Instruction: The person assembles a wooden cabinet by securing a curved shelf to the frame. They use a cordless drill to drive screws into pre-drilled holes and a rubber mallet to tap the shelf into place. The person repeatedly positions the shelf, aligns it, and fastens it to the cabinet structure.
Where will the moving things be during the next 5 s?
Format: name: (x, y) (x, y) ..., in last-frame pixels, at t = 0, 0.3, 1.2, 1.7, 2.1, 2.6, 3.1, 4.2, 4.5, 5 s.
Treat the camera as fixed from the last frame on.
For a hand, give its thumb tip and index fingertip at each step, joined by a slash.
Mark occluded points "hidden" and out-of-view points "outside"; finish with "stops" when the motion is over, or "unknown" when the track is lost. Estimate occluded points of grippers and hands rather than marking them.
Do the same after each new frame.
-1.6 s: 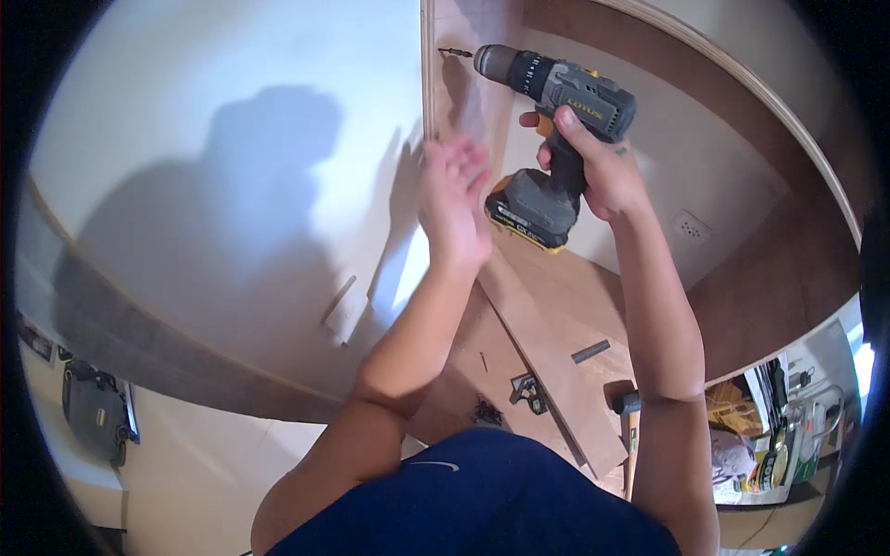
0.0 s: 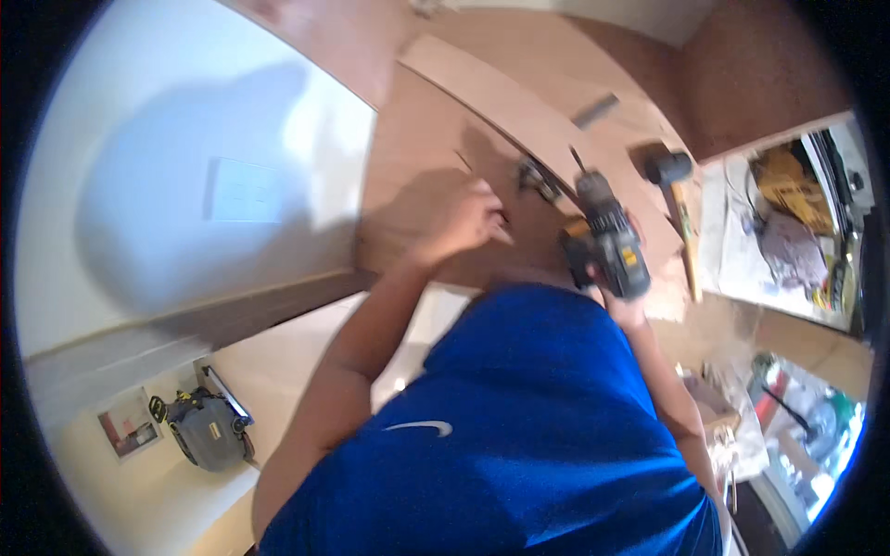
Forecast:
grey and yellow cordless drill: (606, 243) (602, 243) (611, 269) (611, 269) (611, 269) (625, 205) (568, 192) (785, 147) hidden hidden
small black screw: hidden hidden (509, 136) (546, 171) (657, 190) hidden hidden (776, 87) hidden hidden
left hand: (499, 221)/(498, 218) (494, 207)/(489, 209) (477, 144)/(491, 151) (524, 177)/(532, 168) (585, 290)/(607, 230) (582, 267)/(579, 218) (538, 200)/(530, 156) (635, 113)/(631, 97) (728, 52)/(717, 27) unknown
right hand: (586, 271)/(627, 221) (584, 284)/(627, 216) (617, 205)/(615, 180) (585, 177)/(572, 173) (664, 192)/(657, 191) (650, 158)/(645, 158) (667, 119)/(661, 115) (784, 97)/(773, 74) unknown

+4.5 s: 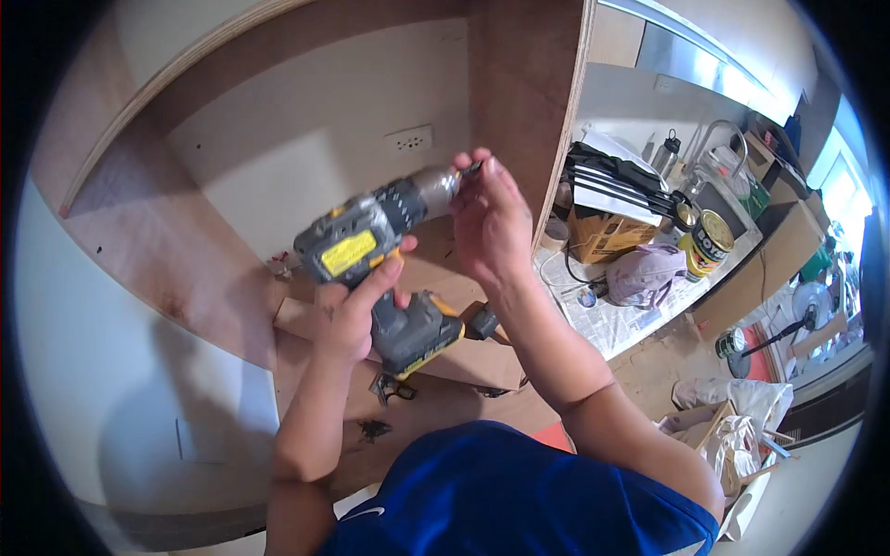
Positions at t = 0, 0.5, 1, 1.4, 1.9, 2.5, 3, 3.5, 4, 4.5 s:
grey and yellow cordless drill: (378, 264) (437, 115) (441, 115) (445, 118) (442, 119) (442, 116) (444, 114) stops
small black screw: (480, 164) (553, 62) (553, 63) (553, 63) (552, 63) (550, 63) (550, 63) (554, 65) (548, 63) (546, 62)
left hand: (394, 258)/(394, 238) (463, 116)/(461, 106) (464, 114)/(462, 105) (467, 116)/(468, 110) (464, 116)/(464, 110) (464, 116)/(466, 110) (465, 120)/(458, 114) stops
right hand: (495, 163)/(480, 154) (566, 64)/(552, 54) (567, 65)/(554, 55) (566, 65)/(554, 55) (565, 66)/(552, 55) (565, 65)/(551, 55) stops

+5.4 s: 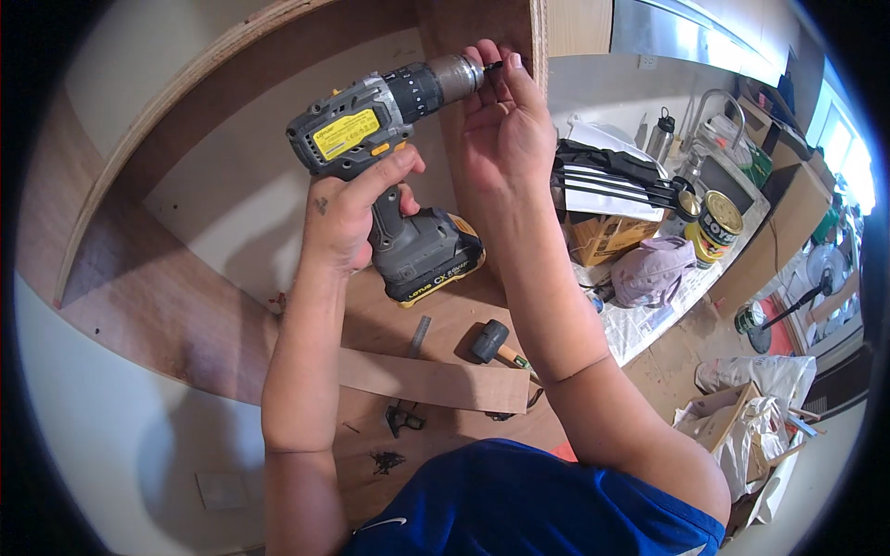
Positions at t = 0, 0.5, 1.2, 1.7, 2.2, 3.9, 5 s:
grey and yellow cordless drill: (382, 161) (386, 164) (360, 287) (399, 454) (400, 443) (302, 470) (295, 474)
long plywood plank: (402, 378) (402, 378) (402, 378) (402, 378) (402, 378) (402, 378) (379, 334)
left hand: (408, 154)/(407, 148) (408, 151)/(414, 143) (384, 302)/(384, 271) (414, 462)/(395, 445) (413, 453)/(383, 430) (314, 469)/(302, 467) (299, 503)/(254, 498)
right hand: (520, 59)/(502, 51) (513, 59)/(498, 54) (500, 266)/(490, 228) (379, 224)/(348, 172) (219, 80)/(210, 51) unknown

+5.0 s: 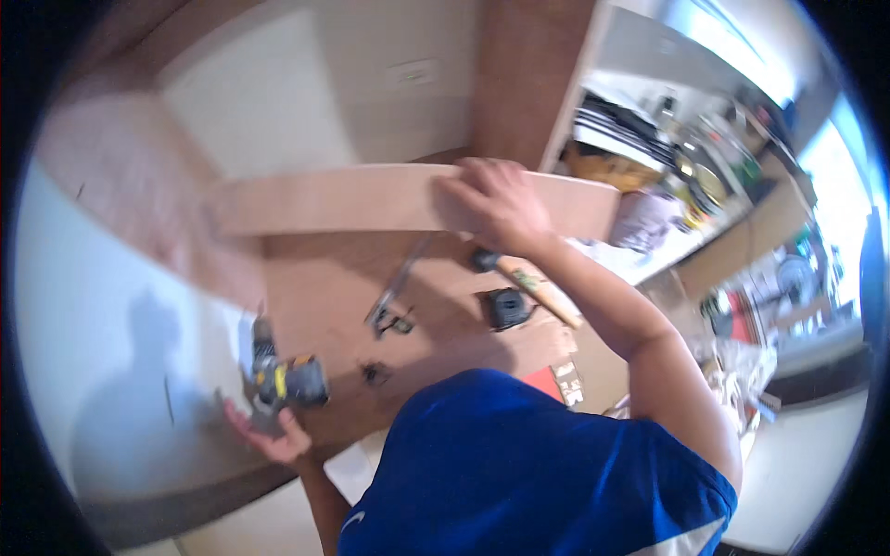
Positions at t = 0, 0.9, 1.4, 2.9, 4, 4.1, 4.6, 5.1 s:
long plywood plank: (410, 199) outside outside outside outside outside outside outside
right hand: (479, 225)/(446, 180) outside outside outside outside outside outside outside

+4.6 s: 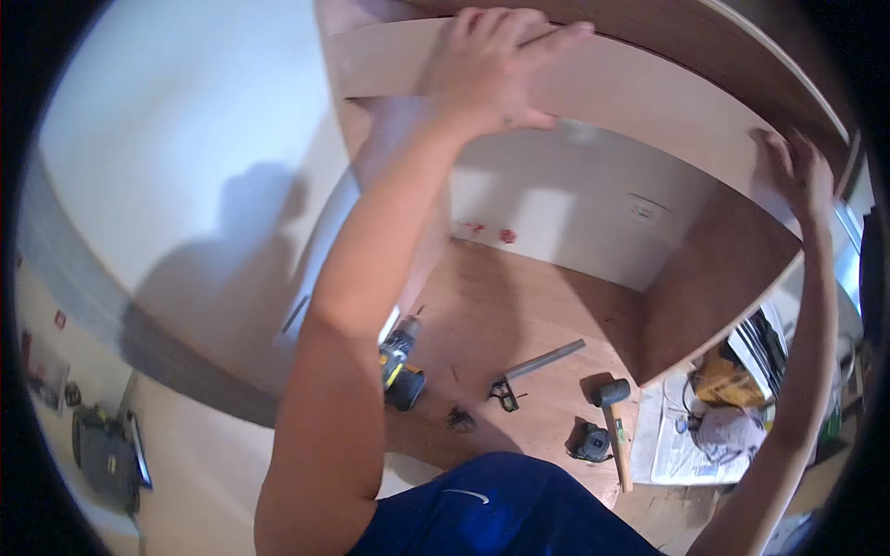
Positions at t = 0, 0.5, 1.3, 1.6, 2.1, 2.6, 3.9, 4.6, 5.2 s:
long plywood plank: (605, 86) (674, 111) (667, 108) (654, 106) (661, 100) (640, 96) (632, 100) (587, 84) (632, 101)
rubber mallet with wooden handle: (615, 423) (615, 423) (612, 412) (759, 317) (806, 254) (844, 164) (838, 140) (717, 55) (824, 169)
left hand: (555, 120)/(590, 25) (495, 91)/(551, 21) (509, 88)/(559, 19) (501, 95)/(552, 20) (508, 91)/(563, 22) (516, 101)/(568, 22) (522, 110)/(571, 33) (544, 116)/(581, 38) (512, 98)/(566, 28)
right hand: (774, 137)/(784, 129) (818, 147)/(817, 132) (611, 436)/(620, 430) (749, 391)/(749, 388) unknown

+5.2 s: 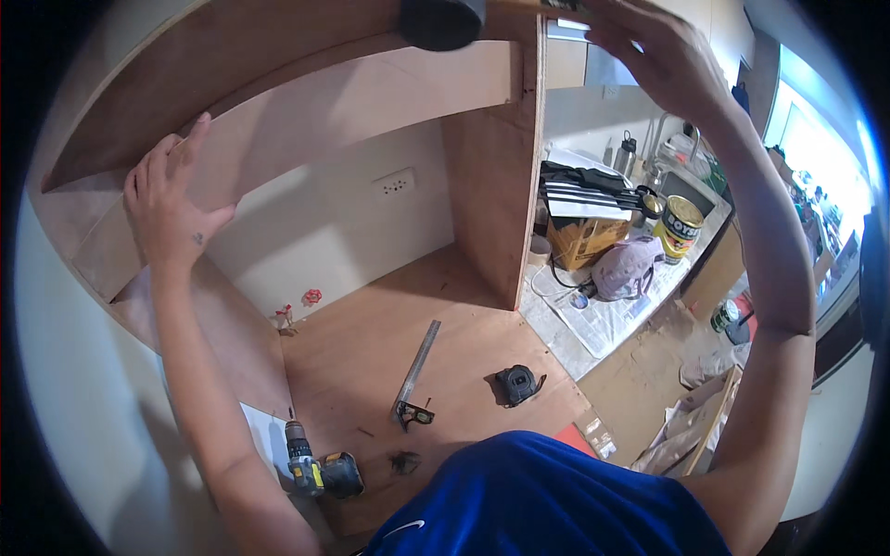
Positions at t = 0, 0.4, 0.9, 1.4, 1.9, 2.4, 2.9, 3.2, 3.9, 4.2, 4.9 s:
long plywood plank: (295, 122) (309, 116) (310, 88) (317, 87) (320, 97) (322, 98) (317, 102) (272, 121) (234, 148) (232, 153) (310, 105)
rubber mallet with wooden handle: (487, 14) (521, 141) (512, 143) (601, 0) (542, 8) (544, 17) (542, 13) (572, 16) (555, 7) (543, 10) hidden
left hand: (211, 202)/(203, 116) (213, 194)/(206, 112) (199, 183)/(194, 99) (194, 192)/(187, 103) (202, 197)/(198, 108) (199, 195)/(196, 110) (201, 200)/(197, 114) (236, 188)/(216, 106) (232, 187)/(215, 111) (248, 187)/(208, 95) (200, 195)/(198, 111)
right hand: (598, 44)/(574, 4) (558, 158)/(540, 131) (561, 166)/(543, 133) (612, 18)/(607, 13) (594, 44)/(596, 38) (598, 46)/(598, 46) (595, 50)/(595, 37) (624, 59)/(618, 46) (621, 49)/(615, 36) (610, 48)/(608, 42) outside/(625, 18)

